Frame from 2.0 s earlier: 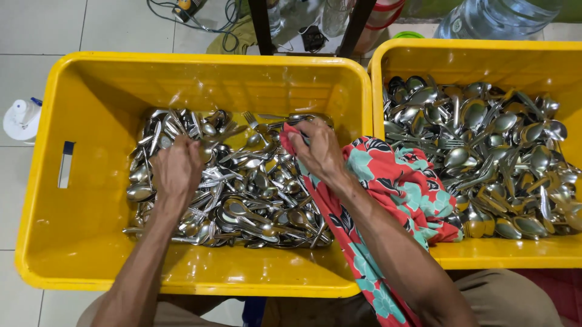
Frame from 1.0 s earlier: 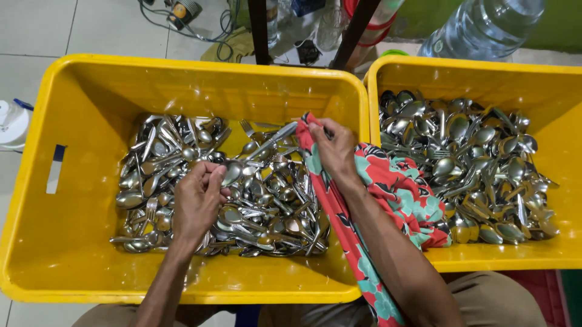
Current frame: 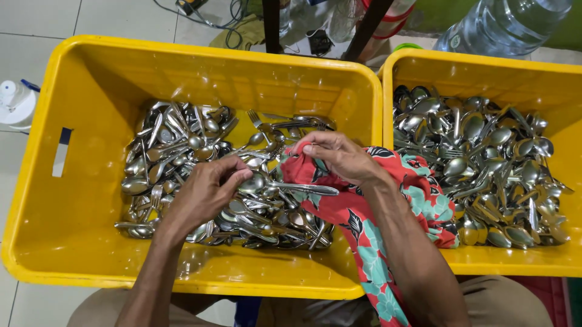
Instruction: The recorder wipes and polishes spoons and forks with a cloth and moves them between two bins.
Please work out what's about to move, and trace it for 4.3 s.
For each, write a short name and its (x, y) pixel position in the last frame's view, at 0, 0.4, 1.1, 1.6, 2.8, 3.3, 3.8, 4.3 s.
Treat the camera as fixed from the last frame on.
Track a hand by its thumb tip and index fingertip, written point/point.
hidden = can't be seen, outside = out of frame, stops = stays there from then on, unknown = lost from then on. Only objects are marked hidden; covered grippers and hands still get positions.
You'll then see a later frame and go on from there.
red floral cloth: (356, 207) (353, 204) (356, 209) (356, 210) (351, 208) (357, 216) (386, 192) (382, 198)
steel spoon: (287, 186) (286, 190) (315, 253) (322, 233) (266, 172) (274, 182) (298, 111) (267, 137)
left hand: (250, 173)/(247, 184) (247, 174)/(244, 184) (285, 212)/(280, 219) (280, 200)/(281, 210) (253, 166)/(254, 169) (252, 166)/(254, 173) (280, 176)/(287, 168) (275, 160)/(287, 172)
right hand: (306, 150)/(298, 153) (338, 123)/(318, 129) (356, 163)/(325, 154) (318, 165)/(309, 168) (304, 154)/(293, 171) (289, 187)/(303, 196) (312, 134)/(306, 145) (289, 158)/(284, 159)

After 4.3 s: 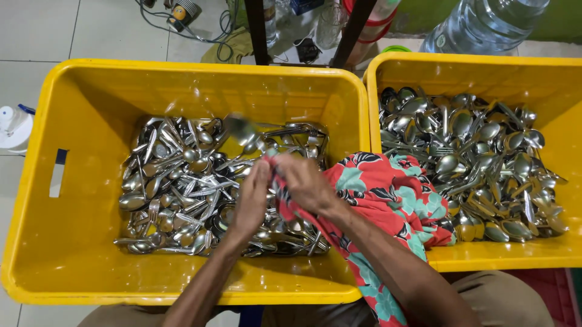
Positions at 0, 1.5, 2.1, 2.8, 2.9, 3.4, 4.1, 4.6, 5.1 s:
steel spoon: (259, 145) (268, 174) (258, 177) (269, 165) (264, 175) (271, 175) (260, 159) (266, 153) (256, 173)
left hand: (268, 167)/(281, 179) (262, 180)/(268, 193) (251, 182)/(264, 185) (262, 186)/(271, 185) (261, 188)/(268, 185) (265, 190)/(273, 201) (254, 180)/(267, 175) (263, 172)/(260, 162) (260, 152)/(237, 140)
right hand: (281, 165)/(277, 166) (279, 160)/(284, 157) (300, 140)/(301, 128) (270, 181)/(259, 169) (268, 175)/(264, 162) (294, 141)/(291, 136) (272, 175)/(266, 176) (277, 164)/(268, 168) (264, 188)/(275, 190)

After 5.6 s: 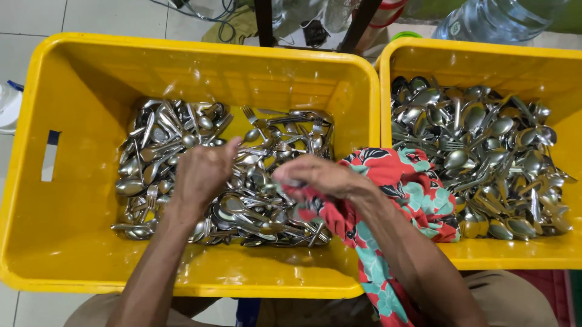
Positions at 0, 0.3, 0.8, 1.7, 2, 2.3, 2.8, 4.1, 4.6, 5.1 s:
red floral cloth: (389, 191) (385, 187) (382, 189) (398, 179) (395, 178) (389, 183) (381, 189) (387, 182) (388, 186) (377, 184)
steel spoon: (268, 145) (271, 135) (346, 116) hidden hidden hidden hidden hidden hidden hidden
steel spoon: hidden hidden hidden hidden hidden (247, 144) (268, 153) (283, 148) (280, 146) (267, 164)
left hand: (233, 149)/(219, 175) (246, 144)/(259, 178) (334, 102)/(345, 103) (223, 185)/(227, 186) (212, 158)/(209, 153) (227, 156)/(229, 159) (253, 163)/(256, 166) (255, 160)/(261, 180) (264, 165)/(272, 167) (265, 173)/(270, 171)
right hand: (278, 176)/(290, 192) (280, 149)/(273, 137) (283, 166)/(282, 149) (310, 134)/(311, 127) (307, 130)/(310, 125) (313, 130)/(305, 121) (288, 143)/(292, 136) (304, 128)/(303, 123) (320, 117)/(316, 114) (287, 158)/(271, 146)

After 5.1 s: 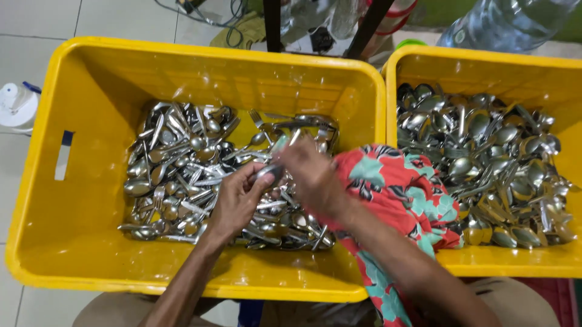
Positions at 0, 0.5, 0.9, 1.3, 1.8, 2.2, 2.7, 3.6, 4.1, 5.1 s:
red floral cloth: (382, 191) (394, 190) (394, 191) (393, 191) (383, 200) (381, 198) (388, 192) (390, 189) (393, 191) (383, 193)
steel spoon: (273, 168) (283, 163) (284, 129) (289, 133) (208, 143) (273, 162) (280, 168) (254, 157) (263, 153) (271, 164)
left hand: (270, 177)/(276, 175) (261, 179)/(266, 182) (333, 211)/(317, 194) (323, 193)/(321, 212) (218, 149)/(233, 151) (265, 166)/(276, 182) (272, 181)/(275, 187) (255, 166)/(265, 162) (254, 166)/(262, 171) (265, 171)/(272, 185)
right hand: (293, 163)/(277, 151) (302, 149)/(296, 155) (315, 125)/(304, 128) (311, 132)/(304, 133) (278, 181)/(272, 172) (285, 161)/(282, 150) (292, 159)/(284, 153) (306, 151)/(304, 151) (316, 138)/(310, 131) (286, 162)/(288, 156)

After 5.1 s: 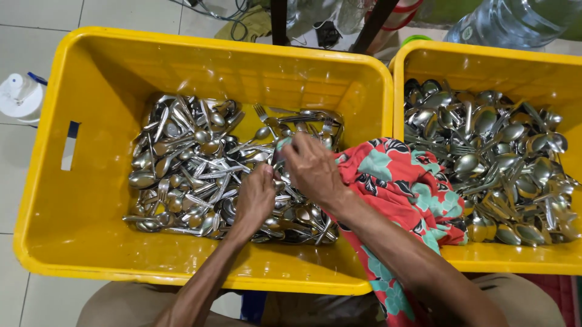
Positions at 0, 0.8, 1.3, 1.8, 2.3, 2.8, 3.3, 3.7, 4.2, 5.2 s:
red floral cloth: (387, 189) (391, 187) (364, 200) (390, 188) (393, 189) (394, 191) (390, 195) (387, 192) (390, 187) (390, 197)
steel spoon: (274, 159) (268, 152) (246, 142) (291, 166) (281, 158) (266, 147) (281, 156) (283, 162) (282, 156) (267, 161)
left hand: (267, 166)/(274, 180) (260, 163)/(272, 176) (272, 155)/(263, 161) (305, 181)/(296, 181) (305, 176)/(289, 177) (258, 156)/(270, 171) (275, 168)/(281, 177) (279, 173)/(282, 177) (276, 172)/(281, 179) (256, 137)/(276, 129)
right hand: (288, 158)/(291, 151) (306, 135)/(301, 137) (308, 170)/(305, 164) (325, 143)/(328, 140) (319, 146)/(329, 146) (316, 141)/(317, 136) (296, 153)/(303, 137) (296, 153)/(299, 145) (297, 143)/(302, 137) (294, 151)/(292, 130)

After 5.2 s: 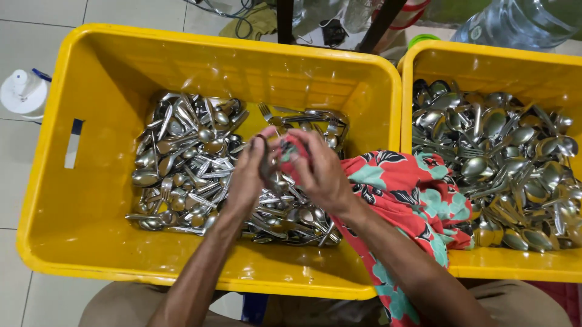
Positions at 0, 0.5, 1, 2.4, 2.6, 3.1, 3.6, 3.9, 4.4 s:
red floral cloth: (391, 200) (392, 201) (371, 202) (373, 198) (378, 196) (378, 201) (376, 205) (407, 195) (402, 200)
steel spoon: (266, 163) (234, 153) hidden hidden hidden hidden hidden hidden hidden
steel spoon: hidden hidden hidden hidden hidden hidden hidden (230, 128) (282, 143)
left hand: (256, 140)/(276, 131) (195, 125)/(225, 120) (300, 146)/(307, 147) (262, 165)/(262, 163) (203, 133)/(210, 136) (205, 150)/(192, 167) (187, 140)/(191, 150) (189, 152)/(188, 145) (260, 165)/(263, 170)
right hand: (294, 154)/(292, 133) (274, 193)/(284, 179) (317, 129)/(315, 141) (318, 143)/(308, 130) (349, 118)/(340, 118) (342, 129)/(328, 116) (335, 131)/(321, 129) (330, 128)/(320, 124) (315, 141)/(319, 130)

